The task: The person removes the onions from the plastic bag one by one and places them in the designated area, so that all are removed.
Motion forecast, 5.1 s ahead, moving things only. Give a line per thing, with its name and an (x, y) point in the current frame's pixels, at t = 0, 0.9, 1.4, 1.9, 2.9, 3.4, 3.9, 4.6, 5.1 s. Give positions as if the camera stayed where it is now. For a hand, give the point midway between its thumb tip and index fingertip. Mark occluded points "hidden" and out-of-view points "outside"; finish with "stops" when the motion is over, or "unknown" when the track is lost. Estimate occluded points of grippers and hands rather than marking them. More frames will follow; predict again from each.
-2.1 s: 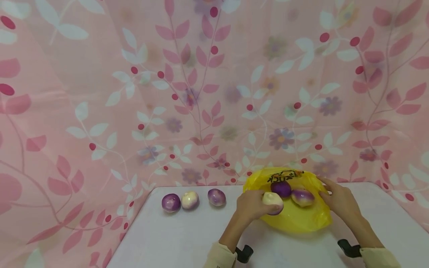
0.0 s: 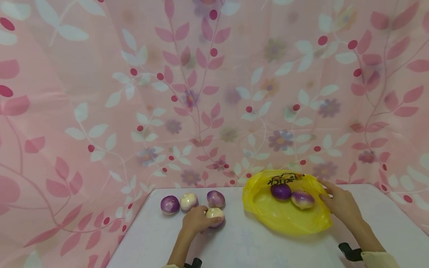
left hand: (214, 218) (209, 212) (217, 206) (235, 202) (273, 199) (277, 197) (286, 199) (297, 201) (300, 200)

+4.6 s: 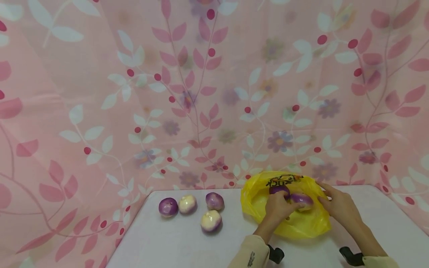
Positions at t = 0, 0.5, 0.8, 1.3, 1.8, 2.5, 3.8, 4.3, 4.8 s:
light purple onion: (302, 201) (302, 201) (302, 199) (303, 200) (298, 199) (286, 199) (236, 201) (207, 201) (191, 209)
left hand: (296, 203) (300, 202) (302, 200) (304, 201) (301, 202) (288, 200) (235, 200) (206, 201) (188, 208)

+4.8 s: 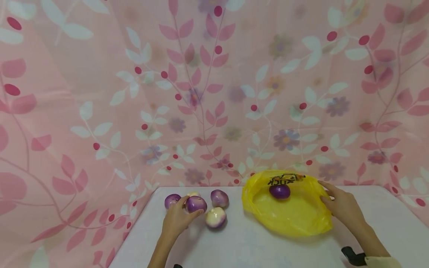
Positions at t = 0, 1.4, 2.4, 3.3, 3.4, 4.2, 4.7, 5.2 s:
light purple onion: (196, 205) (194, 216) stops
left hand: (193, 204) (191, 215) (186, 211) (223, 196) (229, 195) (259, 191) (275, 193) (282, 195)

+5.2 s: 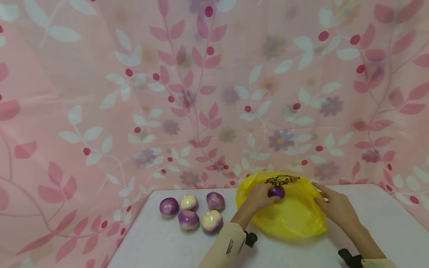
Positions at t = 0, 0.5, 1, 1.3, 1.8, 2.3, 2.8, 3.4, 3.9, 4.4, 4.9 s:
dark purple onion: (276, 193) (276, 192) (278, 194) (279, 195) (279, 197) (278, 198) (274, 201) (272, 203) (268, 202) (258, 197) (242, 197)
left hand: (277, 196) (279, 194) (282, 200) (282, 198) (281, 202) (280, 203) (278, 202) (277, 205) (273, 200) (262, 195) (246, 194)

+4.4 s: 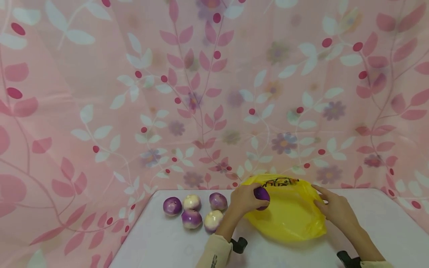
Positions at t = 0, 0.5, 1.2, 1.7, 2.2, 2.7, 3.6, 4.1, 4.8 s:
dark purple onion: (261, 198) (245, 198) (218, 198) (201, 201) (187, 201) (174, 208) (168, 220) (171, 224) (171, 223)
left hand: (264, 195) (249, 194) (221, 195) (204, 197) (189, 197) (176, 204) (169, 215) stops

